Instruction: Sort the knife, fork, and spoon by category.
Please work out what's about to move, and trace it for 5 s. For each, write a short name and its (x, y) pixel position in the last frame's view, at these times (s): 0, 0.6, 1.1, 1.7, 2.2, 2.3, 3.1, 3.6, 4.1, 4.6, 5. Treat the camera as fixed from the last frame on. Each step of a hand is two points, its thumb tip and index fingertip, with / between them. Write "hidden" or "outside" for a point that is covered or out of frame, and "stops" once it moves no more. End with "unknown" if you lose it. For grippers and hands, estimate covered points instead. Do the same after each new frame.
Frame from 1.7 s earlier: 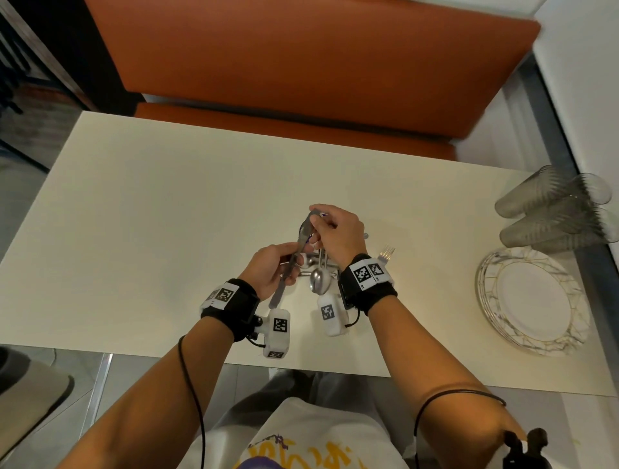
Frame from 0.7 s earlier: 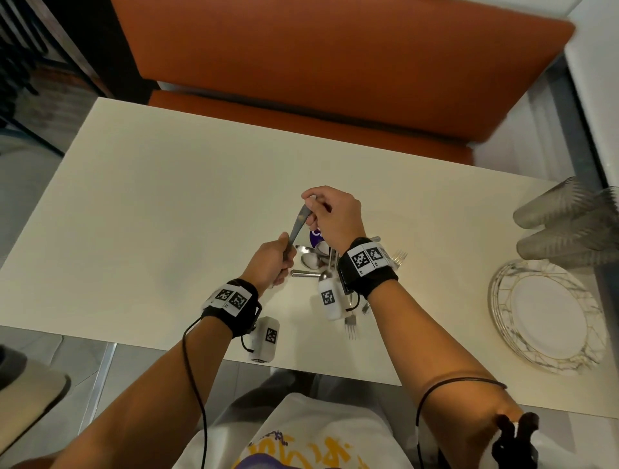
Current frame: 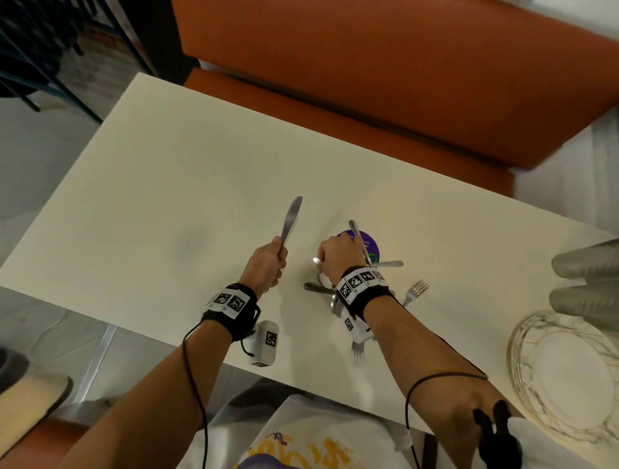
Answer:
steel table knives: (286, 230) (289, 229) (330, 226) (348, 255) (345, 254) (345, 254) (356, 217) (336, 210) (350, 228) (360, 234) (362, 234)
left hand: (278, 237)/(281, 258) (281, 239)/(288, 252) (319, 239)/(327, 255) (344, 255)/(348, 274) (342, 257)/(342, 272) (341, 256)/(342, 270) (348, 219)/(352, 217) (330, 216)/(334, 211) (344, 229)/(348, 228) (351, 229)/(354, 229) (345, 231)/(348, 226)
right hand: (318, 259)/(323, 259) (325, 224)/(326, 221) (369, 201)/(371, 196) (376, 220)/(384, 214) (374, 220)/(380, 210) (373, 220)/(376, 207) (400, 206)/(396, 210) (370, 257)/(372, 256) (395, 245)/(401, 231) (380, 242)/(379, 238) (385, 242)/(384, 238)

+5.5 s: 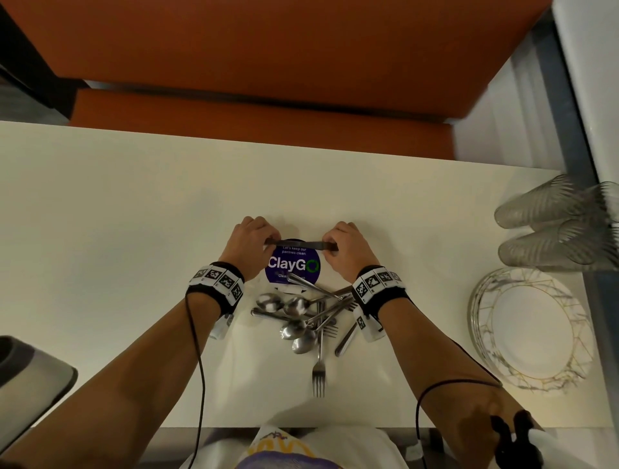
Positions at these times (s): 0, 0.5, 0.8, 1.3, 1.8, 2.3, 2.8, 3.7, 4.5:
steel table knives: (295, 244) (293, 252) (287, 273) stops
steel spoons: hidden hidden (283, 309) (270, 296) (274, 277) (272, 287) (265, 295) (259, 293) (282, 282)
steel spoon: hidden hidden hidden (316, 314) (316, 314) (316, 314) (318, 315) (314, 318) (289, 281)
left hand: (272, 245)/(276, 239) (268, 256)/(268, 254) (273, 290)/(258, 292) (234, 278)/(234, 278) (245, 250)/(245, 250) (275, 277)/(281, 282) (268, 286)/(273, 293) (259, 288)/(269, 287) (283, 272)/(299, 276)
right hand: (325, 249)/(325, 247) (327, 260)/(324, 256) (314, 298)/(316, 286) (334, 310)/(334, 305) (290, 294)/(288, 287) (317, 299)/(308, 297) (314, 325)/(312, 299) (316, 305)/(311, 309) (314, 252)/(313, 249)

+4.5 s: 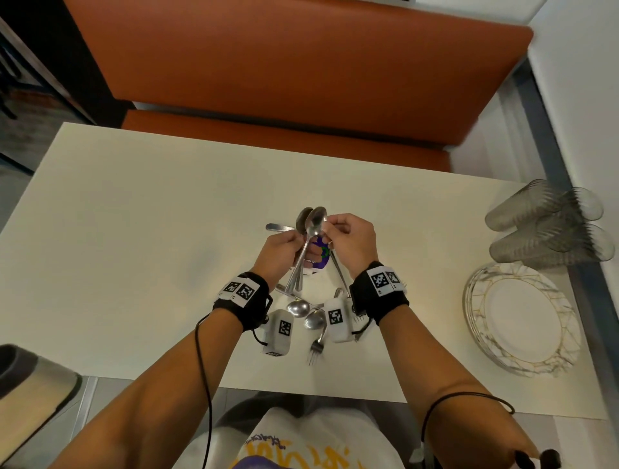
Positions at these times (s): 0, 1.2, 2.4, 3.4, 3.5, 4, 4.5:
steel spoons: (299, 250) (282, 269) (286, 250) (294, 257) (288, 259) (279, 268) (280, 262)
steel spoon: (304, 308) (307, 308) (322, 254) hidden hidden hidden hidden
steel spoon: (317, 318) (317, 318) (317, 318) (317, 318) (317, 318) (325, 318) (331, 288)
left hand: (300, 241)/(314, 245) (279, 268)/(289, 275) (284, 248)/(298, 255) (292, 254)/(305, 260) (287, 255)/(298, 263) (277, 265)/(287, 272) (277, 261)/(289, 266)
right hand: (326, 225)/(326, 223) (318, 304)/(314, 299) (323, 241)/(322, 242) (317, 248)/(320, 250) (326, 261)/(324, 261) (334, 312)/(323, 304) (336, 290)/(336, 292)

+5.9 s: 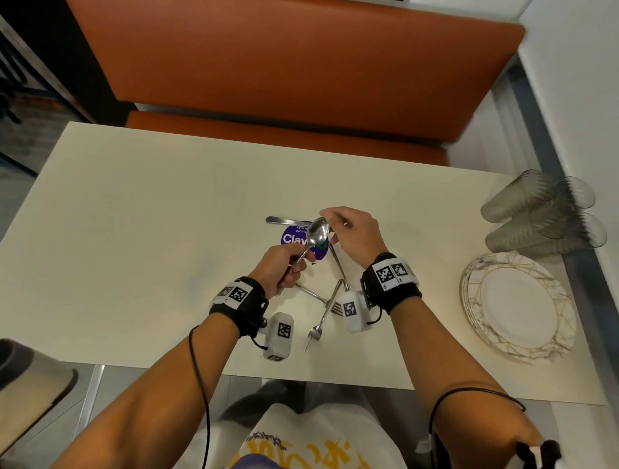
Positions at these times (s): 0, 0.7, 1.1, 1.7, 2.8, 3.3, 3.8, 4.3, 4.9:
steel spoons: (302, 254) (307, 225) (314, 236) (313, 237) (307, 238) stops
steel forks: (339, 268) (339, 268) (339, 268) (336, 255) (343, 277) (356, 269) (296, 256) (271, 275) (272, 263)
steel fork: (325, 312) (325, 312) (325, 312) (325, 312) (325, 312) (325, 312) (325, 312) (319, 319) (314, 250)
left hand: (302, 250)/(310, 260) (296, 231)/(301, 226) (303, 234)/(306, 233) (304, 234)/(308, 234) (319, 264)/(324, 265) (345, 278)/(361, 267) (301, 253)/(311, 260) (273, 272)/(283, 269) (274, 256)/(286, 254)
right hand: (329, 214)/(323, 214) (342, 211)/(336, 216) (342, 231)/(338, 237) (337, 263)/(337, 260) (351, 293)/(355, 292) (355, 277)/(355, 270) (340, 275)/(338, 268) (323, 320)/(317, 315) (314, 248)/(315, 247)

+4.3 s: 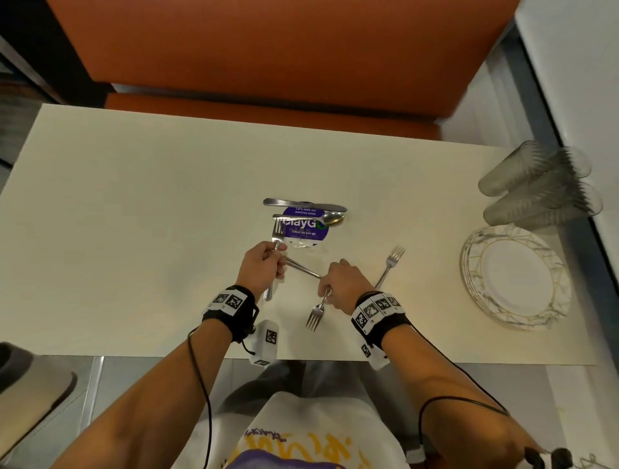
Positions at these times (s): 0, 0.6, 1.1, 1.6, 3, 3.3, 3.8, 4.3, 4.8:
steel forks: (274, 257) (275, 245) (297, 251) (305, 254) (316, 255) (318, 256) (319, 252) (334, 254) (341, 247)
steel fork: (323, 299) (316, 230) hidden hidden hidden hidden hidden hidden hidden
steel fork: (385, 274) (385, 274) (385, 274) (385, 274) (385, 274) (385, 274) (384, 276) (383, 278) (371, 262)
left hand: (274, 254)/(284, 251) (276, 238)/(288, 235) (295, 240)/(308, 243) (301, 244)/(318, 244) (315, 243)/(327, 247) (320, 242)/(331, 250) (316, 246)/(329, 255) (331, 248)/(342, 255) (336, 241)/(348, 248)
right hand: (327, 300)/(321, 295) (317, 227)/(318, 226) (302, 241)/(305, 241) (320, 225)/(320, 225) (340, 220)/(340, 218) (338, 221)/(342, 210) (347, 217)/(346, 219) (387, 264)/(389, 275) (371, 254)/(369, 260)

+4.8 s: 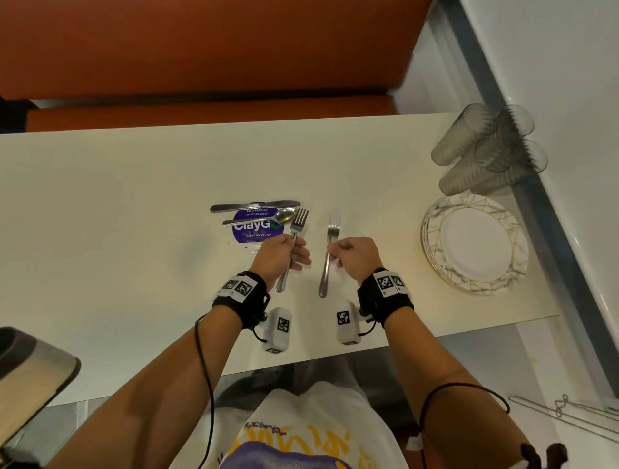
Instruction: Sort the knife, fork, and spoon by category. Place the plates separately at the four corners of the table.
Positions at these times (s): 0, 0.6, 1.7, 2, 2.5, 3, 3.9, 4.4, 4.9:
steel forks: (291, 249) (294, 245) (282, 235) (268, 236) (267, 237) (268, 237) (253, 237) stops
left hand: (290, 241)/(304, 246) (292, 237)/(307, 239) (262, 249)/(263, 239) (245, 244)/(248, 234) (239, 238)/(245, 231) (239, 240)/(245, 231) (317, 232)/(322, 230) (436, 227)/(429, 217) (440, 225)/(422, 213)
right hand: (329, 247)/(327, 254) (296, 237)/(304, 239) (308, 214)/(305, 217) (295, 222)/(295, 226) (298, 225)/(296, 225) (298, 227)/(296, 226) (370, 236)/(363, 234) (503, 243)/(496, 237) (510, 251)/(523, 237)

